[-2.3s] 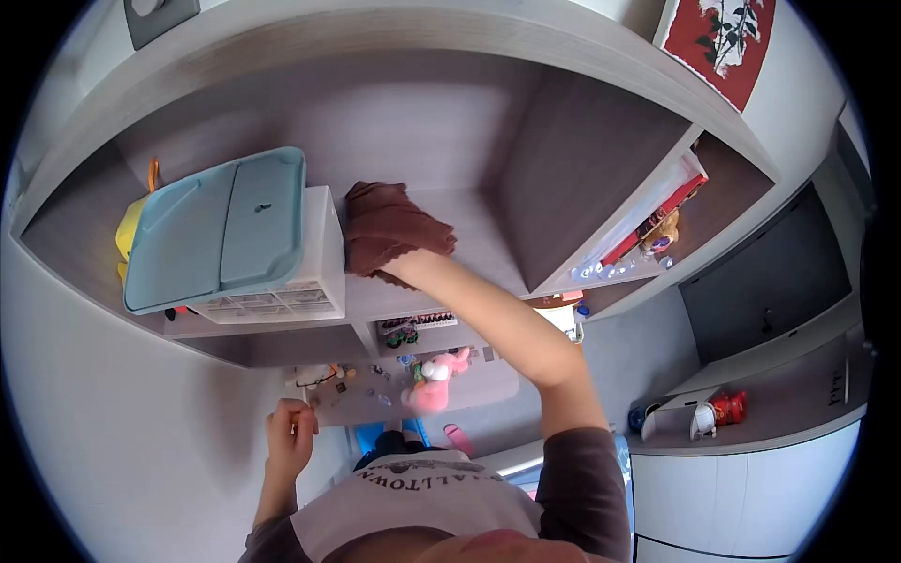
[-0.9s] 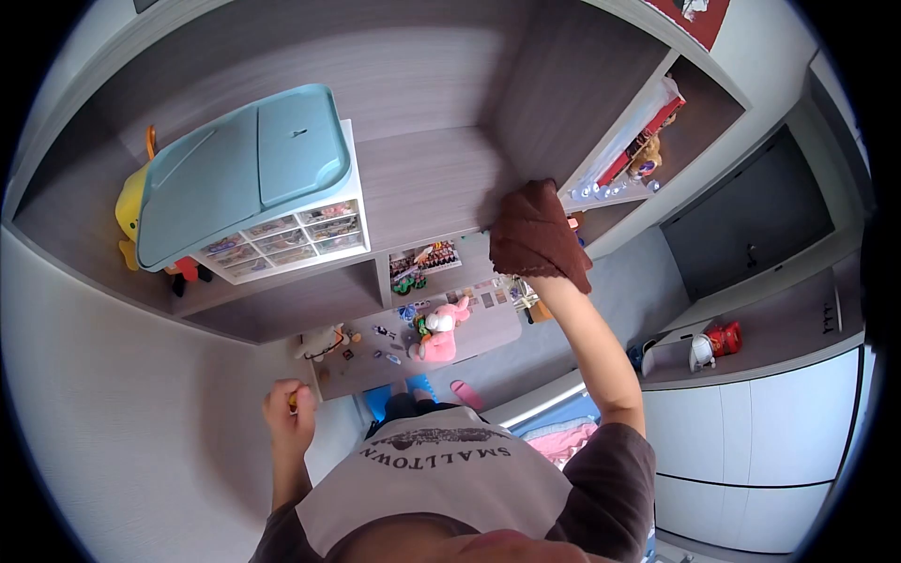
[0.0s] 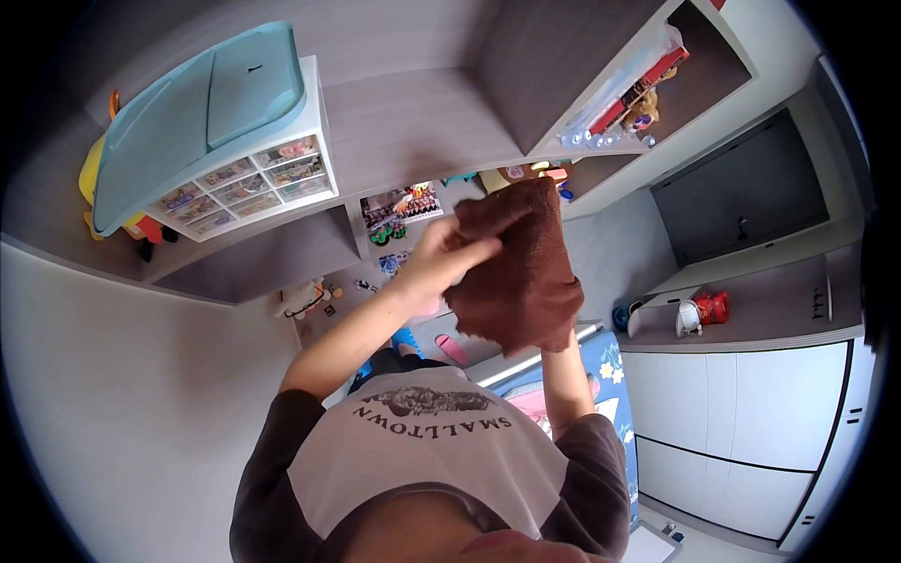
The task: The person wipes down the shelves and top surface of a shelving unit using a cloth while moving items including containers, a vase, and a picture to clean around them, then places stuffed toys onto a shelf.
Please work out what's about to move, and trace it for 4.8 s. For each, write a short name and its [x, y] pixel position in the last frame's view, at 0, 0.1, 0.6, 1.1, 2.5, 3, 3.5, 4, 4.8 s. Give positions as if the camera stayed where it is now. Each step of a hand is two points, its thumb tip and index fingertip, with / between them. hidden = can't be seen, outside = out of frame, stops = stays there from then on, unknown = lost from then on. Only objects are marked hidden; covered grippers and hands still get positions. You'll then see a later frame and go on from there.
brown cleaning cloth: [518, 267] [518, 253] [502, 250] [555, 268] [403, 157] [415, 156] [432, 146] [396, 119] [498, 154]
left hand: [487, 235]/[495, 226] [470, 213]/[481, 201] [472, 181]/[483, 177] [444, 211]/[452, 204] [373, 199]/[358, 192] [443, 256]/[447, 231] [346, 336]/[351, 317] [296, 325]/[307, 314] [311, 338]/[324, 329]
right hand: [514, 263]/[517, 245] [525, 260]/[527, 242] [522, 262]/[518, 247] [531, 230]/[534, 211] [361, 223]/[363, 181] [369, 210]/[384, 175] [402, 185]/[424, 161] [364, 141]/[376, 126] [483, 171]/[487, 151]

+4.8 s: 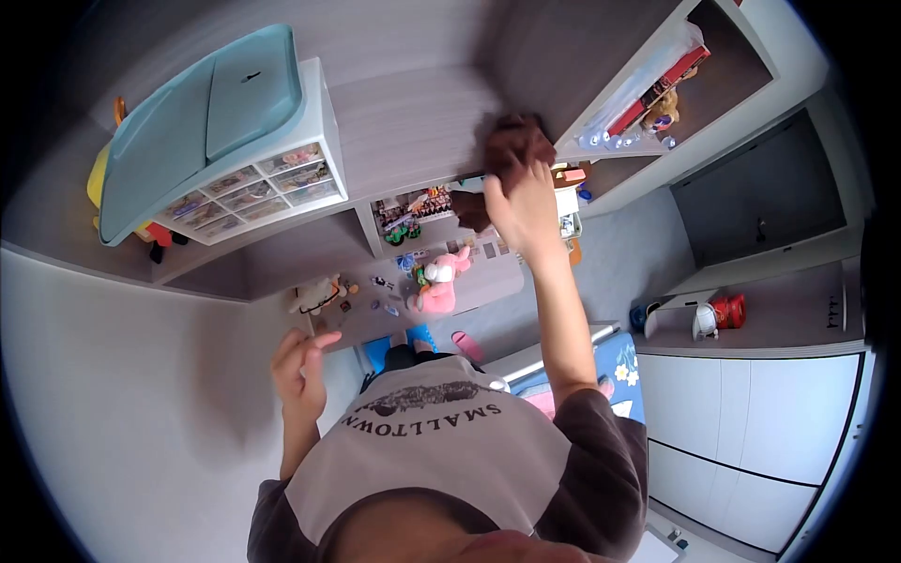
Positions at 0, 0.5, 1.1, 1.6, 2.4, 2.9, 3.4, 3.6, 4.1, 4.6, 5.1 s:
brown cleaning cloth: [512, 158] [557, 285] [579, 323] [576, 314] [552, 294] [594, 317] [599, 327] [609, 299] outside hidden hidden
light blue plastic tray: [200, 124] [200, 124] [200, 124] [200, 124] [184, 135] [466, 171] [451, 157] [452, 141] [438, 112] [450, 117] [450, 117]
small yellow toy: hidden [376, 294] hidden hidden [473, 69] stops
left hand: [318, 346]/[332, 336] [388, 293]/[390, 276] [475, 78]/[477, 74] [479, 70]/[480, 68] [166, 219]/[163, 172] [456, 285]/[485, 248] [459, 216]/[471, 191] [457, 199]/[468, 178] [476, 195]/[467, 146] [229, 362]/[232, 336] [246, 430]/[261, 415]
right hand: [496, 175]/[501, 154] [625, 286]/[592, 246] [634, 323]/[601, 286] [632, 309]/[594, 275] [619, 275]/[562, 242] [655, 313]/[608, 269] [654, 327]/[618, 286] [649, 319]/[615, 272] outside unknown

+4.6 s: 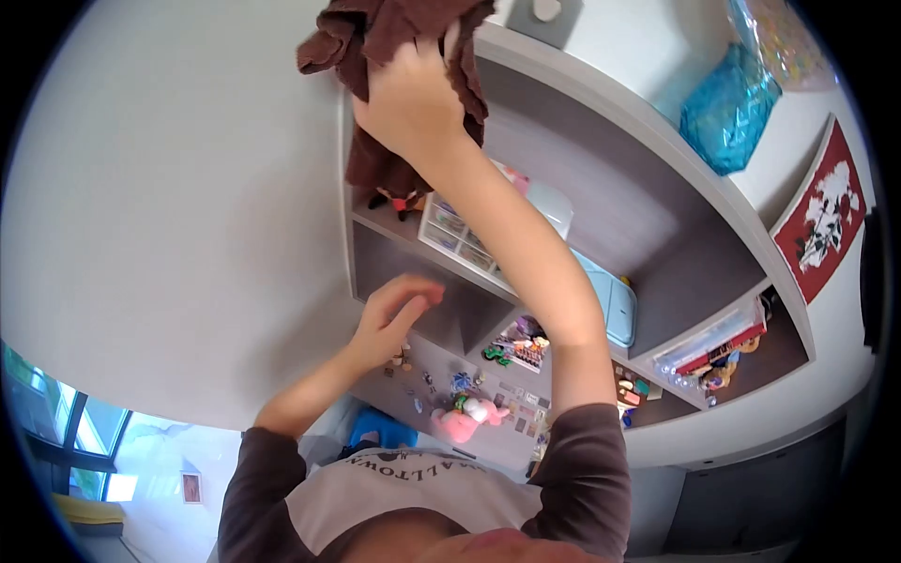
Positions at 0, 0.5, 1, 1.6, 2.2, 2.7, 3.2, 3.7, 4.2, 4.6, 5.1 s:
brown cleaning cloth: [397, 49] [374, 39] [612, 129] [768, 303] [795, 329] [790, 355] [778, 384] [736, 414] [687, 421] [659, 411] [619, 378]
left hand: [423, 302]/[437, 293] [307, 353]/[325, 358] [331, 348]/[349, 358] [451, 352]/[461, 365] [495, 359]/[501, 377] [500, 359]/[506, 377] [498, 360]/[503, 378] [503, 362]/[503, 379] [499, 360]/[499, 378] [490, 360]/[492, 378] [454, 357]/[461, 377]
right hand: [360, 86]/[378, 48] [363, 87]/[375, 59] [561, 158]/[600, 117] [740, 297]/[760, 280] [788, 311]/[781, 313] [821, 336]/[804, 332] [791, 374]/[785, 368] [728, 412]/[734, 404] [671, 414]/[681, 412] [639, 402]/[663, 398] [594, 361]/[617, 360]

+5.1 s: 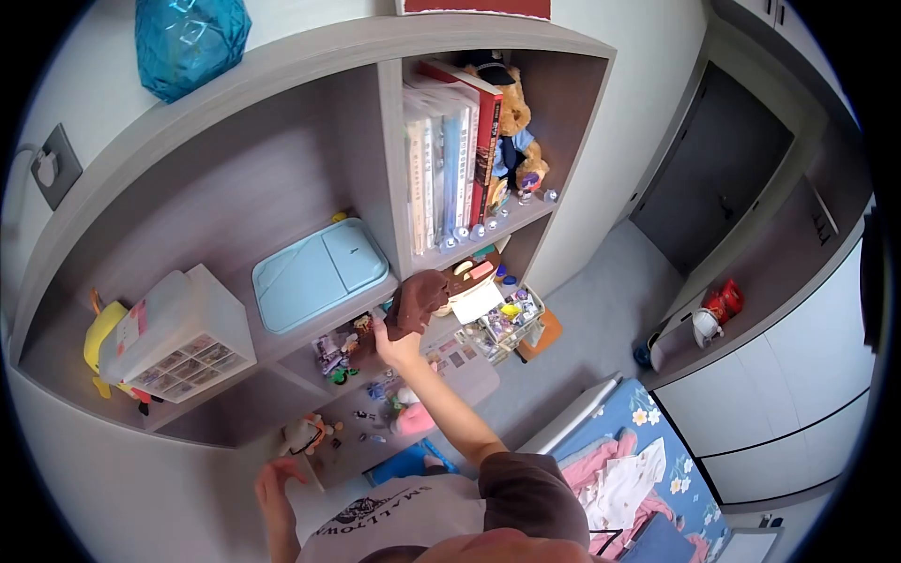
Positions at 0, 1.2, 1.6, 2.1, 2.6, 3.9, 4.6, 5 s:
brown cleaning cloth: [418, 301] [431, 333] [377, 325] [293, 375] [184, 432] [248, 447] [313, 416] [333, 421]
left hand: [264, 465]/[293, 464] [247, 499]/[276, 495] [240, 519]/[267, 514] [228, 545]/[251, 538] outside/[237, 557] outside/[308, 558] [282, 553]/[297, 546] [279, 546]/[290, 541]
right hand: [376, 320]/[397, 290] [390, 356]/[411, 317] [341, 356]/[341, 335] [278, 412]/[272, 400] [195, 460]/[188, 442] [271, 464]/[267, 455] [334, 429]/[335, 425] [353, 442]/[344, 428]

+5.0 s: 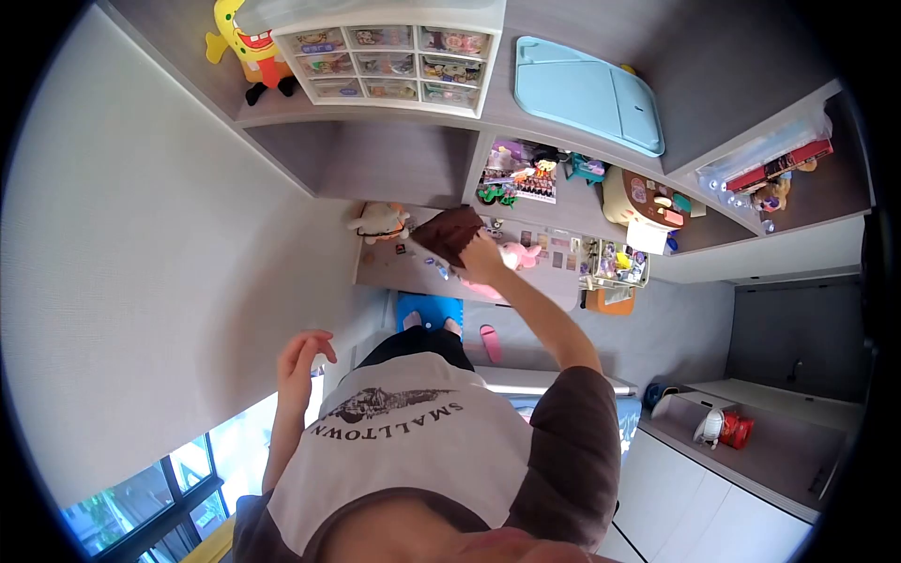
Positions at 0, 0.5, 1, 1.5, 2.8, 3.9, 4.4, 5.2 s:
brown cleaning cloth: [449, 234] [490, 188] [465, 168] [447, 214] [576, 245] [431, 243] [408, 240] [327, 200]
left hand: [314, 340]/[330, 340] [329, 312]/[342, 311] [454, 212]/[454, 172] [423, 253]/[419, 231] [550, 264]/[545, 260] [413, 282]/[414, 281] [398, 316]/[403, 314] [251, 171]/[260, 133]
right hand: [454, 267]/[454, 247] [427, 201]/[475, 168] [408, 164]/[436, 157] [411, 213]/[434, 208] [601, 230]/[592, 240] [449, 215]/[450, 216] [438, 231]/[420, 211] [479, 178]/[384, 131]

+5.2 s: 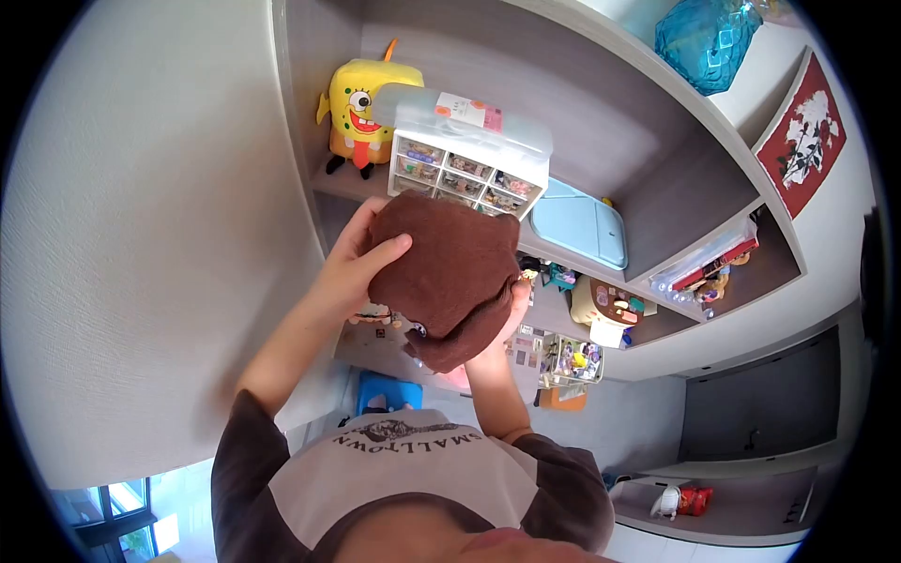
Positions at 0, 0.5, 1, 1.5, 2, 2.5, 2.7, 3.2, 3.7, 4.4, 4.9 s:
brown cleaning cloth: [445, 274] [455, 273] [532, 159] [651, 124] [655, 107] [648, 94] [622, 70] [585, 36] outside outside outside
left hand: [409, 240]/[409, 215] [467, 212]/[473, 188] [408, 35]/[430, 14] outside unknown
right hand: [532, 279]/[482, 240] [408, 265]/[428, 208] [490, 127]/[543, 61] [568, 75]/[621, 32] [583, 62]/[630, 26] [551, 46]/[589, 16] [527, 16]/outside outside outside [277, 6]/outside outside

